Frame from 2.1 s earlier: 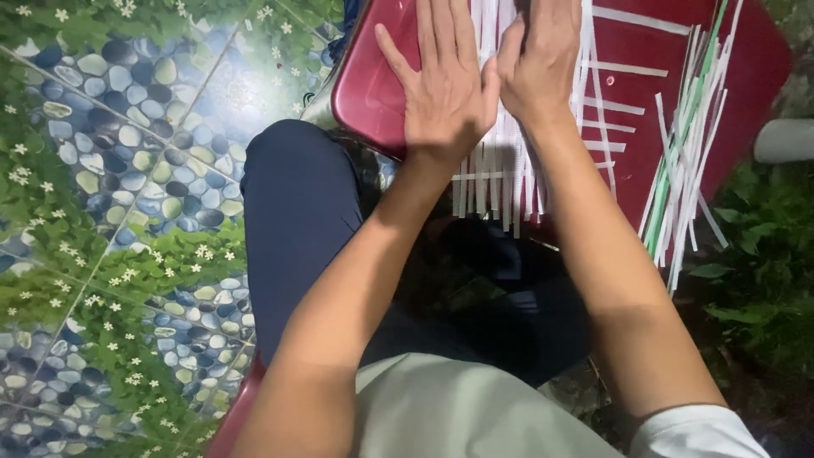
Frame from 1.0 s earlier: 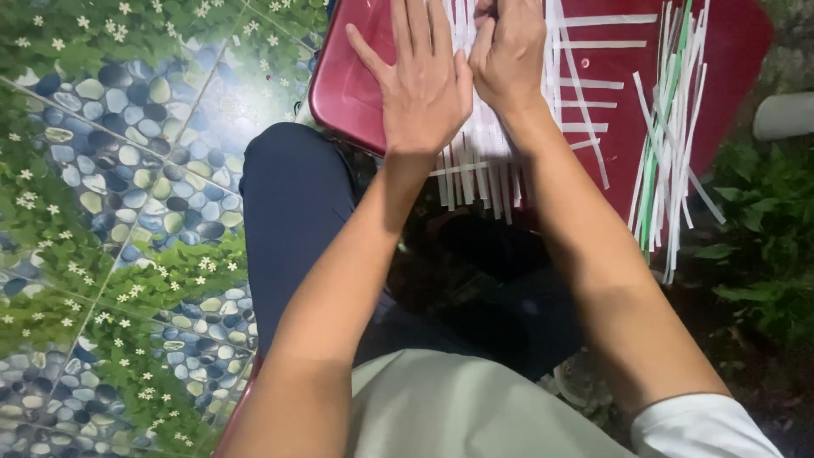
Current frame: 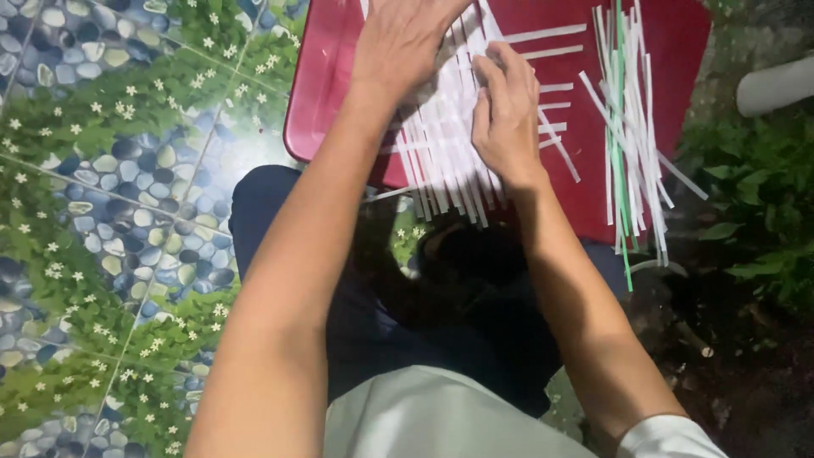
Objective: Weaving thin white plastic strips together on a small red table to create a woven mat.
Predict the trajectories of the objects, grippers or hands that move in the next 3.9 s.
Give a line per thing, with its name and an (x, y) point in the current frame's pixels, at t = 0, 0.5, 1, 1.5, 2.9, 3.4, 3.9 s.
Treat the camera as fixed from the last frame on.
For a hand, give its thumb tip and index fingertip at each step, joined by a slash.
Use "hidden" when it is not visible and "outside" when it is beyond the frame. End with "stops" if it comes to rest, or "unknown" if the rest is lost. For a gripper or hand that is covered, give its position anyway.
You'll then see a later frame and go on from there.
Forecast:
left hand: (460, 22)/outside (484, 49)/(506, 8) (483, 46)/outside (481, 47)/(497, 2) (474, 38)/(496, 5) outside/(449, 13) outside
right hand: (488, 91)/(478, 63) (493, 90)/(486, 60) (497, 86)/(503, 59) (494, 89)/(508, 60) (493, 93)/(471, 52) (490, 92)/(466, 55) (491, 94)/(470, 64)

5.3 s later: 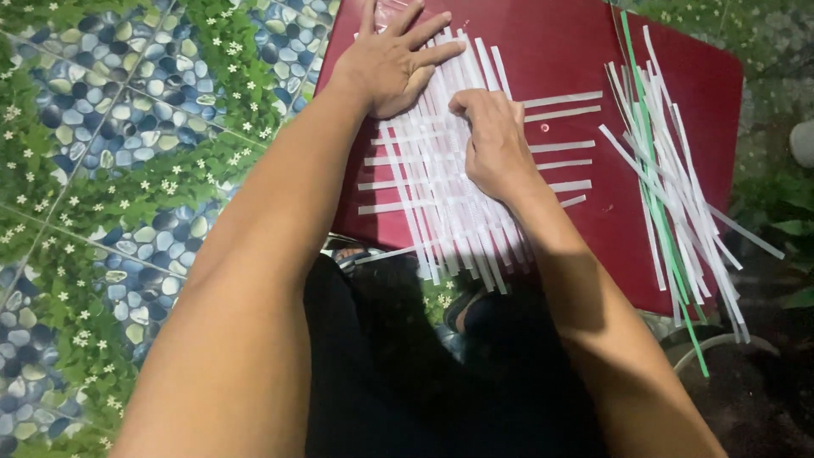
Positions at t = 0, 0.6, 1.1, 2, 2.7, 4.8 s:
right hand: (489, 136)/(454, 113) (491, 139)/(461, 118) (506, 146)/(486, 128) (510, 150)/(479, 134) (472, 173)/(439, 159) (469, 222)/(467, 193)

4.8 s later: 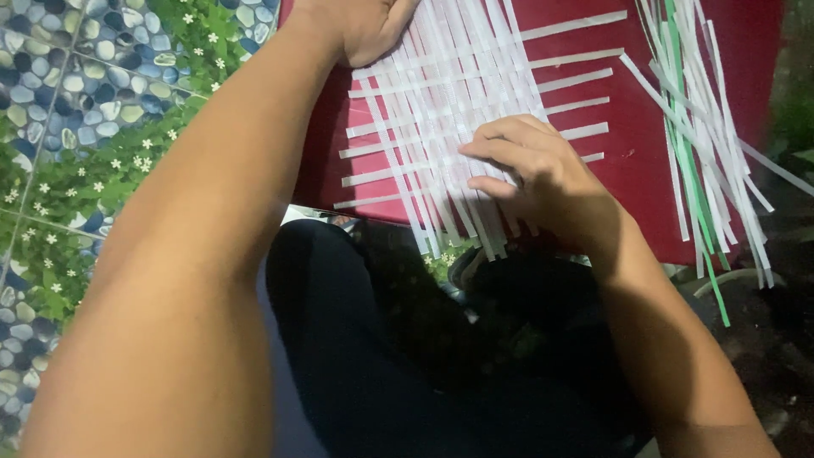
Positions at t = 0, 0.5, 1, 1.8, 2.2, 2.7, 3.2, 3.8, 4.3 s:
woven mat of white plastic strips: (445, 109) (445, 109) (455, 109) (453, 83) (448, 84) (450, 81) (451, 91) (489, 109) (487, 108)
thin white plastic strip: (486, 43) (486, 43) (495, 31) (492, 27) (489, 31) (492, 26) (499, 29) (546, 62) (545, 65)
right hand: (470, 186)/(467, 153) (550, 186)/(533, 144) (529, 173)/(523, 134) (541, 150)/(534, 105) (557, 132)/(547, 87) (551, 134)/(559, 72) (561, 96)/(553, 70) (514, 97)/(499, 53) (517, 103)/(499, 65)

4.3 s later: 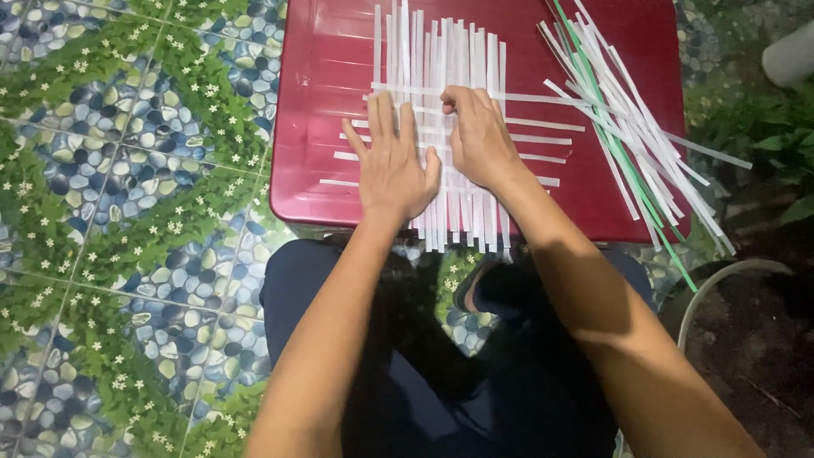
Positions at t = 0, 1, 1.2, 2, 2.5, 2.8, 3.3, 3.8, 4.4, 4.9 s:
right hand: (464, 126)/(443, 100) (457, 122)/(439, 75) (461, 120)/(440, 78) (458, 112)/(431, 79) (439, 110)/(404, 76) (441, 111)/(401, 83) (440, 109)/(413, 72) (523, 111)/(503, 108) (507, 112)/(481, 83) (488, 112)/(461, 89)

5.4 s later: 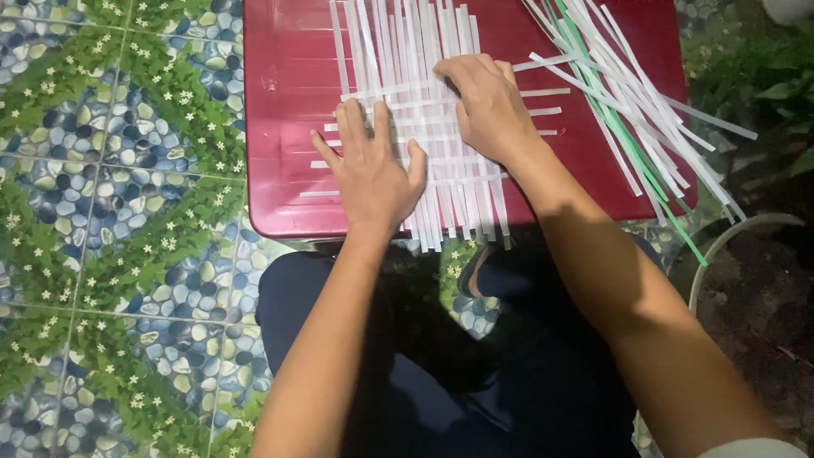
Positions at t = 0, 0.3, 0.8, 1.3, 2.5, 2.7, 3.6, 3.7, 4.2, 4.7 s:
thin white plastic strip: (458, 76) (457, 76) (457, 75) (458, 74) (459, 75) (470, 70) (511, 69) stops
left hand: (410, 144)/(379, 103) (412, 144)/(379, 102) (412, 143)/(379, 104) (412, 143)/(379, 104) (411, 143)/(378, 101) (412, 143)/(377, 101) (411, 143)/(378, 102) (412, 144)/(378, 104) (445, 108)/(432, 60) (462, 142)/(441, 102)
right hand: (475, 99)/(439, 73) (468, 98)/(438, 80) (470, 65)/(452, 47) (478, 66)/(462, 48) (501, 69)/(495, 65) (514, 67)/(509, 62) (559, 73)/(554, 65) (560, 73)/(554, 65) (500, 69)/(500, 55) (500, 71)/(496, 64)

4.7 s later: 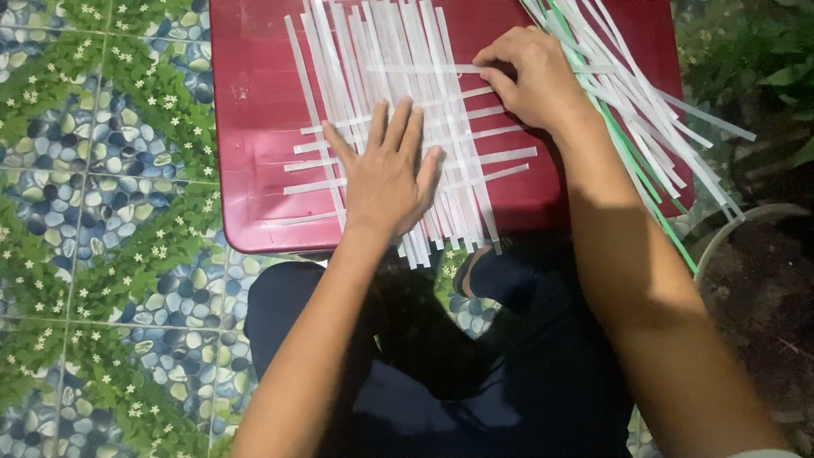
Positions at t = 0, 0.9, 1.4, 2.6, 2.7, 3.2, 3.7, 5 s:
thin white plastic strip: (491, 69) (504, 68) (519, 67) (520, 66) (520, 65) (519, 65) (520, 65) (526, 64)
left hand: (442, 148)/(420, 105) (433, 143)/(419, 105) (428, 142)/(418, 105) (382, 153)/(410, 111) (381, 149)/(408, 111) (386, 147)/(409, 109) stops
right hand: (482, 70)/(477, 63) (502, 71)/(497, 61) (518, 68)/(513, 60) (517, 68)/(513, 62) (517, 67)/(513, 60) (519, 68)/(511, 59) (518, 66)/(514, 59) (524, 66)/(518, 57)

